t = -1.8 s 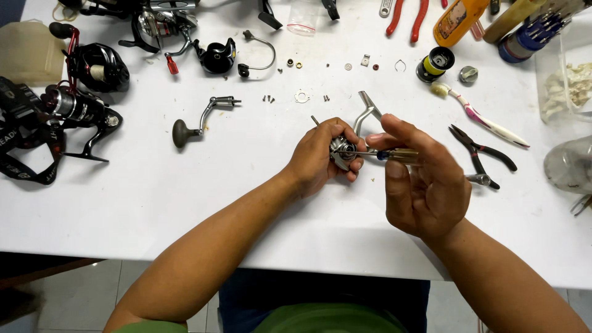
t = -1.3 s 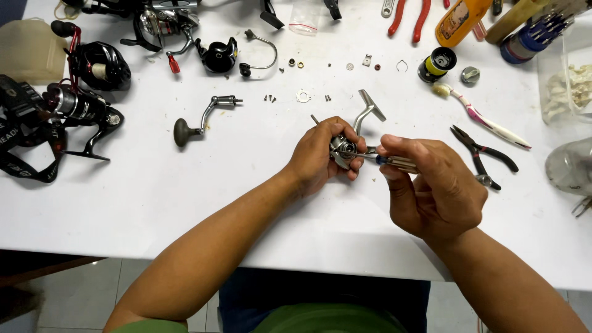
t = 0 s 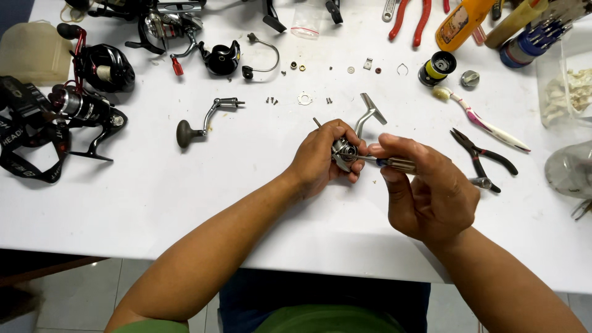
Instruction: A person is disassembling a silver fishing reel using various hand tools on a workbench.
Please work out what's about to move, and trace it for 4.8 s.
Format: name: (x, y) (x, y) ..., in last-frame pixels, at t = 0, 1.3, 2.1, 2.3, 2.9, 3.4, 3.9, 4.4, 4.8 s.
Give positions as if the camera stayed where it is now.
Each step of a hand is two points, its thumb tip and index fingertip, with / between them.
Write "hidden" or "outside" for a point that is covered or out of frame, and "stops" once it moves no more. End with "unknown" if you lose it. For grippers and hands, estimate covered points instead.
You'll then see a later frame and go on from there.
screwdriver with clear amber handle: (379, 162) (384, 164) (383, 162) (382, 159) (386, 158) (385, 156) (387, 158) (391, 156) (396, 149)
right hand: (392, 166)/(399, 141) (374, 170)/(418, 163) (376, 170)/(414, 164) (383, 161)/(420, 146) (406, 167)/(429, 138) (393, 160)/(434, 135) (374, 160)/(422, 157) (388, 165)/(429, 144) (394, 154)/(459, 117)

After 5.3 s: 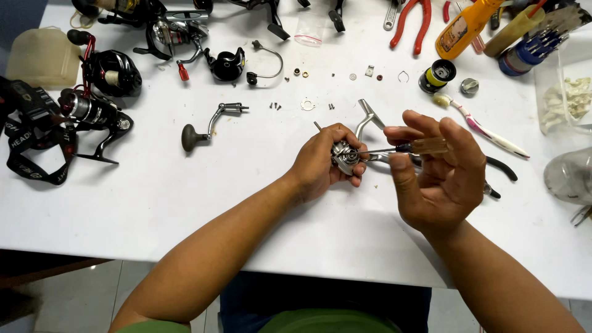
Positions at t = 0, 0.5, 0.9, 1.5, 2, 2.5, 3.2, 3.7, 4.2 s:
silver fishing reel body: (346, 155) (346, 153) (343, 151) (343, 148) (347, 147) (346, 143) (352, 143) (354, 142) (362, 130)
screwdriver with clear amber handle: (401, 148) (424, 147) (420, 164) (415, 184) hidden hidden hidden (429, 225) (391, 199)
left hand: (344, 131)/(355, 144) (342, 129)/(353, 141) (339, 130)/(356, 140) (339, 130)/(359, 138) (342, 130)/(361, 133) (333, 116)/(347, 125) (348, 142)/(357, 133) (365, 151)/(361, 135) (384, 164)/(380, 137)
right hand: (398, 158)/(447, 126) (434, 143)/(475, 117) (348, 158)/(355, 151) (344, 154)/(347, 153) (354, 147)/(355, 145) (355, 149)/(359, 143) (358, 160)/(361, 154) (361, 161)/(362, 158) (374, 150)/(363, 154)

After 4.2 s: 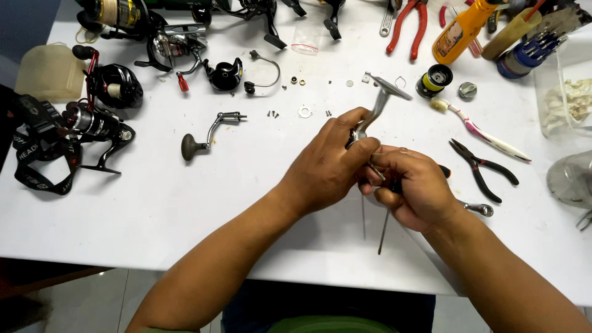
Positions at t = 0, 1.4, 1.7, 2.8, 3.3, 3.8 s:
silver fishing reel body: (359, 137) (347, 140) (345, 138) (352, 157) stops
screwdriver with clear amber handle: (389, 205) (450, 146) (424, 135) (435, 153) (412, 161) (413, 161)
left hand: (380, 171)/(376, 144) (328, 120)/(349, 125) (319, 115)/(351, 119) (336, 129)/(363, 142) stops
right hand: (371, 156)/(361, 160) (564, 109)/(464, 117) (416, 137)/(432, 124) (402, 149)/(444, 148) (383, 160)/(420, 158) (384, 158)/(419, 158)

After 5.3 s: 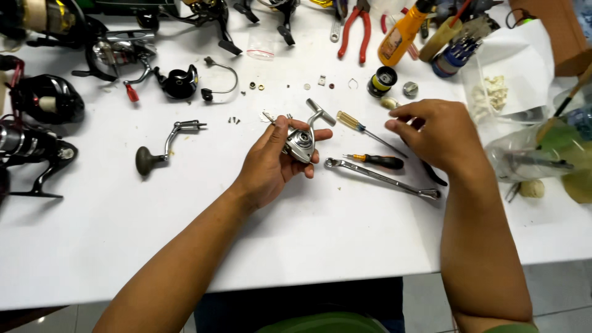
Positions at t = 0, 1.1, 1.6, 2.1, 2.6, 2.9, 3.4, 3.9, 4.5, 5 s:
silver fishing reel body: (301, 143) (303, 140) (306, 140) (308, 141) (307, 141) (307, 139) (304, 136) (303, 139) (247, 110) (256, 114)
black needle-nose pliers: (429, 166) (321, 147) (323, 149) (326, 148) (324, 146) (325, 147) (327, 149) (333, 145) (331, 122) (318, 121)
left hand: (284, 119)/(306, 130) (287, 119)/(306, 122) (288, 120)/(309, 122) (290, 122)/(311, 124) (288, 120)/(309, 123) (291, 121)/(310, 124) (289, 120)/(307, 121) (290, 119)/(307, 119) (215, 100)/(241, 97) (225, 102)/(251, 99)
right hand: (389, 125)/(392, 115) (339, 147)/(353, 148) (336, 152)/(350, 156) (336, 150)/(350, 156) (337, 147)/(353, 154) (335, 149)/(349, 157) (334, 153)/(347, 161) (340, 147)/(353, 158) (331, 123)/(346, 126) (324, 125)/(334, 122)

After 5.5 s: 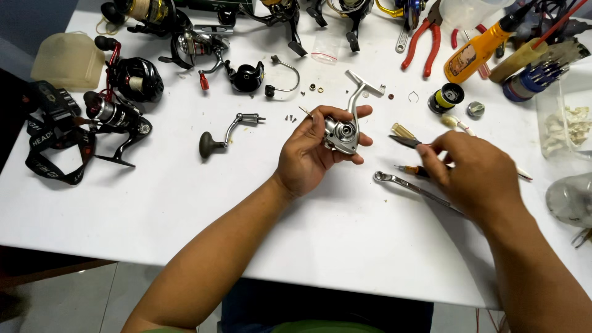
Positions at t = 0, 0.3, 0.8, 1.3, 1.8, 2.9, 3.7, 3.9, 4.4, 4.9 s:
silver fishing reel body: (343, 134) (352, 149) (356, 151) (349, 146) (355, 153) (365, 158) (344, 143) (343, 140) (338, 138) (334, 135)
screwdriver with clear amber handle: (405, 133) (405, 133) (405, 133) (421, 139) (452, 110) (417, 144) (408, 159) (413, 159) (406, 168) (390, 177)
black needle-nose pliers: (421, 147) (470, 149) (456, 163) stops
left hand: (320, 113)/(349, 120) (333, 123)/(363, 131) (342, 131)/(365, 130) (332, 121)/(356, 123) (340, 125)/(359, 139) (358, 140)/(367, 145) (363, 144)/(364, 135) (358, 142)/(337, 134) (356, 132)/(356, 128) (350, 127)/(351, 120)
right hand: (424, 151)/(436, 154) (464, 148)/(482, 149) (459, 154)/(462, 149) (422, 144)/(421, 143) (438, 113)/(445, 107) (412, 168)/(467, 165) (401, 177)/(398, 167) (403, 178)/(397, 165) (394, 183)/(383, 172) (381, 177)/(362, 160)

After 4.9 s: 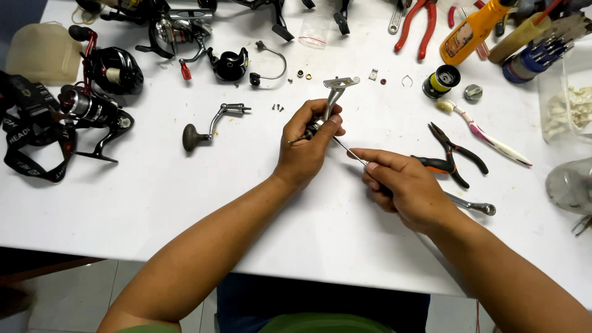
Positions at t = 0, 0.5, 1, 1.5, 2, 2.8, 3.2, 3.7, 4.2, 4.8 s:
silver fishing reel body: (320, 125) (319, 125) (317, 128) (318, 128) (317, 127) (309, 120) (313, 125) stops
screwdriver with clear amber handle: (370, 170) (368, 171) (366, 171) (365, 170) (366, 168) (373, 165) (372, 171) (367, 168) (367, 167) (388, 163)
left hand: (336, 117)/(338, 108) (338, 116)/(341, 112) (335, 119)/(339, 117) (334, 120)/(338, 118) (335, 120)/(338, 117) (345, 119)/(336, 96) (342, 117)/(338, 114) (341, 116)/(339, 114) (341, 118)/(339, 115) (335, 113)/(335, 110)
right hand: (371, 168)/(352, 151) (372, 170)/(349, 151) (365, 172)/(350, 152) (365, 174)/(349, 154) (374, 174)/(354, 156) (382, 163)/(358, 146) (375, 170)/(355, 150) (373, 172)/(353, 151) (374, 171)/(356, 152) (402, 157)/(388, 149)

